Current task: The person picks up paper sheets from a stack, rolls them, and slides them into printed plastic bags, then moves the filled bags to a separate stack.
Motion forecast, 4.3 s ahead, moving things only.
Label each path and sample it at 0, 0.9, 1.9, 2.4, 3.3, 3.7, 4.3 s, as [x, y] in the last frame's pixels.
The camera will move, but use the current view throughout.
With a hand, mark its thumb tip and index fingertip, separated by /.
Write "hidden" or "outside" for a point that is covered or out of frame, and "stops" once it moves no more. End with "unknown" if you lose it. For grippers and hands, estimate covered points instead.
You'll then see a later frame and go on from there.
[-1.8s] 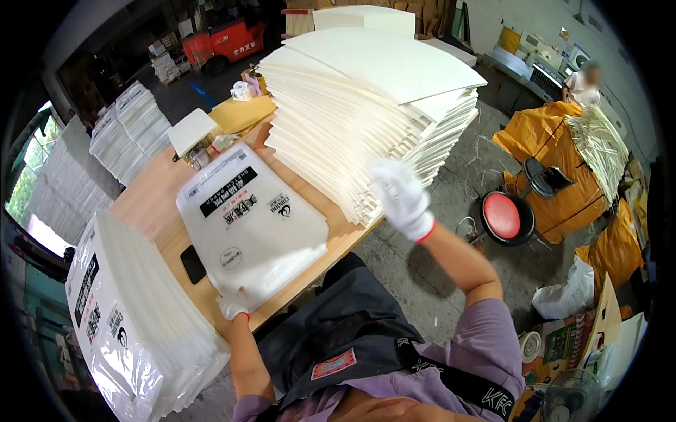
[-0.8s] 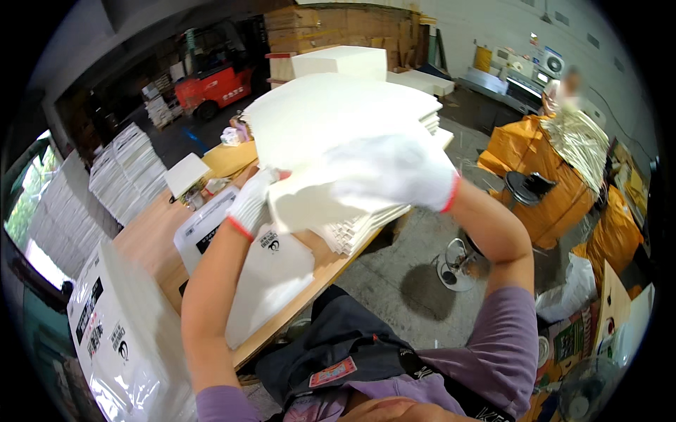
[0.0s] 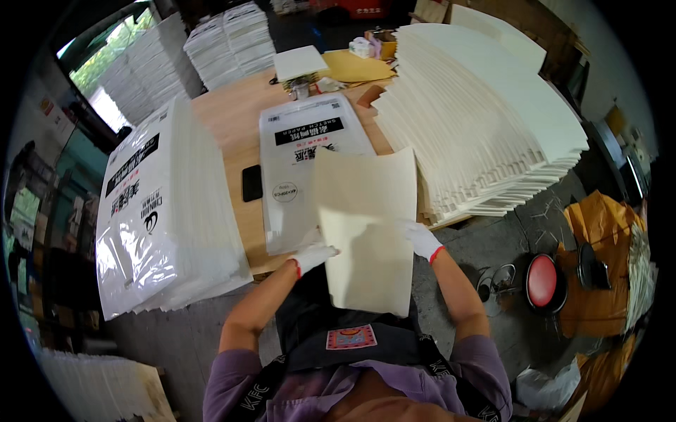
cream paper sheet bundle: [367, 227] [397, 206] [406, 251] [335, 217] hidden hidden hidden
printed plastic bag: [301, 164] [307, 171] [320, 185] [322, 205] [330, 229] [334, 229] [169, 217]
left hand: [335, 251]/[334, 250] [326, 210]/[325, 208] [392, 199]/[401, 193] [366, 262]/[369, 255] [285, 314]/[280, 312] [294, 296]/[288, 289] [103, 285]/[88, 269]
right hand: [397, 230]/[390, 222] [402, 222]/[420, 227] [398, 245]/[401, 241] [389, 265]/[386, 244] [409, 297]/[398, 289] [406, 261]/[405, 257] [278, 232]/[276, 226]

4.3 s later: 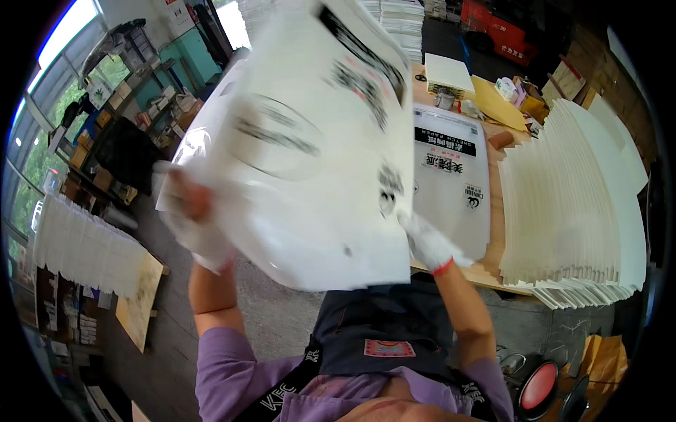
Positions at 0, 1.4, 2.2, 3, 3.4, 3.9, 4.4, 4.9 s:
printed plastic bag: [317, 148] [284, 110] stops
cream paper sheet bundle: [618, 179] [626, 207] [523, 251] [469, 256] [497, 246] [486, 251] [493, 266] [488, 286]
printed plastic bag: [449, 179] [449, 179] [449, 179] [449, 179] [433, 177] [428, 179] [440, 184] [449, 181]
left hand: [199, 176]/[188, 148] [515, 247]/[516, 246] [447, 199]/[455, 197] [459, 290]/[462, 266] [428, 229]/[427, 222] [438, 219]/[440, 217] [440, 219]/[442, 219] [471, 180]/[477, 174]
right hand: [396, 219]/[392, 212] [621, 282]/[625, 272] [587, 292]/[594, 263] [474, 258]/[477, 265] [502, 274]/[509, 288] [494, 300]/[498, 297] [493, 308]/[498, 308] [487, 311]/[494, 312]

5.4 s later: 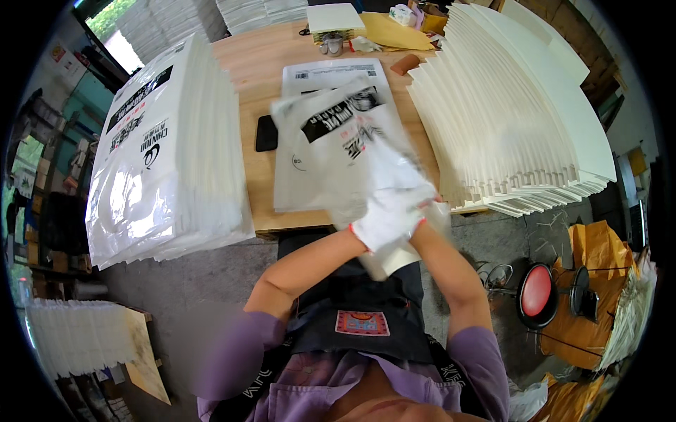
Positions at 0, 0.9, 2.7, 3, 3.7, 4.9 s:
printed plastic bag: [354, 158] [349, 218] [135, 140] stops
cream paper sheet bundle: [555, 84] [555, 84] [555, 84] [555, 84] [547, 74] [374, 175]
left hand: [423, 213]/[433, 206] [301, 319]/[299, 310] [112, 253]/[109, 248] [245, 265]/[242, 259] [446, 185]/[447, 180] [312, 202]/[317, 200]
right hand: [383, 221]/[389, 213] [414, 303]/[407, 292] [208, 148]/[212, 167] [412, 156]/[411, 146] [585, 151]/[587, 144] [448, 204]/[440, 187]

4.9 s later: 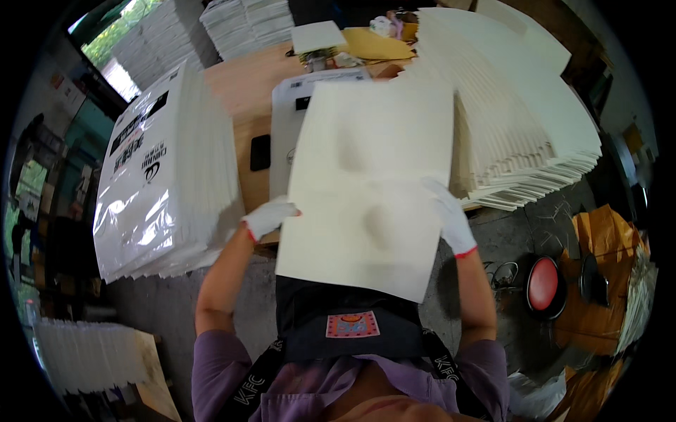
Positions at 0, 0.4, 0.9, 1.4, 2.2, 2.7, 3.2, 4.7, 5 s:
cream paper sheet bundle: [368, 185] [394, 198] [400, 181] [391, 188] [372, 189] [344, 203] hidden hidden hidden
printed plastic bag: [294, 111] [294, 111] [318, 139] [319, 140] [332, 149] [334, 189] [347, 220] [119, 179] [143, 154]
left hand: [305, 211]/[311, 209] [397, 253]/[383, 216] [345, 189]/[341, 181] [340, 167]/[341, 164] [401, 212]/[407, 207] [305, 272]/[299, 258] [297, 319]/[294, 316] [106, 252]/[105, 248] [201, 293]/[194, 288]
right hand: [435, 203]/[427, 187] [395, 204]/[403, 205] [420, 205]/[430, 212] [425, 232]/[436, 230] [374, 212]/[379, 206] [424, 250]/[430, 247] [424, 315]/[430, 314] [172, 162]/[194, 179] [272, 181]/[279, 179]

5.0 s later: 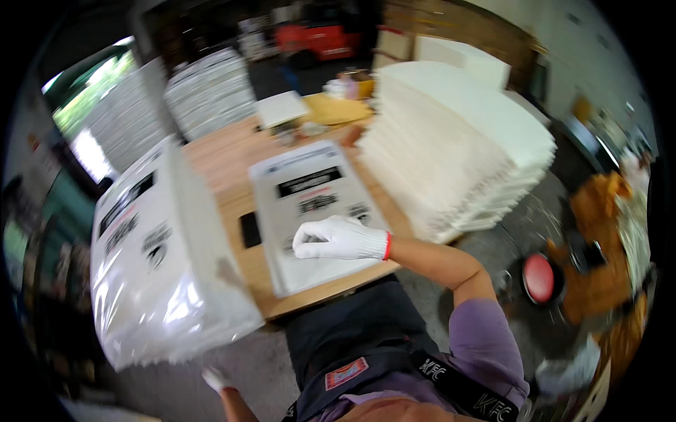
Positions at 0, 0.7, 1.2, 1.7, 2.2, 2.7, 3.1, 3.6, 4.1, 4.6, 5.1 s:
cream paper sheet bundle: [475, 100] [498, 110] [503, 115] [427, 209] [384, 264] [399, 238] [401, 240] [419, 266] [400, 260] [350, 265] hidden
printed plastic bag: [317, 206] [317, 206] [317, 206] [317, 206] [317, 206] [321, 221] [320, 221] [329, 214] [349, 225] [343, 250] [356, 276]
left hand: [217, 368]/[209, 364] [418, 225]/[416, 220] [453, 117]/[473, 138] [342, 207]/[350, 204] [381, 284]/[349, 264] [356, 261]/[351, 255] [351, 250]/[352, 249] [335, 198]/[334, 201] [414, 241]/[418, 236] [382, 313]/[383, 309] [333, 376]/[329, 372]
right hand: [301, 249]/[304, 248] [528, 179]/[532, 163] [524, 156]/[525, 149] [528, 203]/[518, 176] [399, 252]/[398, 256] [411, 247]/[423, 250] [430, 262]/[440, 259] [445, 280]/[450, 277] [407, 266]/[413, 264] [424, 280]/[421, 258] [452, 350]/[457, 348]

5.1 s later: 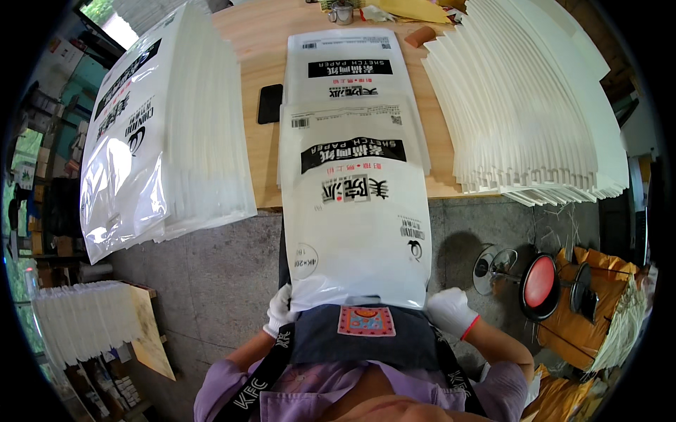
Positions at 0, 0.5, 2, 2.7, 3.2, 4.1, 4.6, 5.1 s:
printed plastic bag: [356, 200] [115, 123] stops
cream paper sheet bundle: [576, 74] [576, 74] [576, 74] [552, 64] [536, 119] [410, 171] [437, 165] [413, 177]
printed plastic bag: [346, 69] [346, 69] [346, 69] [346, 69] [346, 69] [346, 69] [340, 96] [337, 90]
left hand: [304, 295]/[301, 289] [277, 241]/[273, 242] [213, 242]/[213, 237] [413, 170]/[413, 169] [526, 68]/[528, 80] [396, 211]/[389, 177] [364, 144]/[357, 136] [346, 89]/[353, 85]
right hand: [432, 307]/[437, 307] [434, 232]/[434, 230] [329, 159]/[337, 158] [589, 159]/[595, 138] [569, 191]/[575, 155] [426, 183]/[435, 173] [450, 178]/[464, 188] [447, 223]/[450, 221]

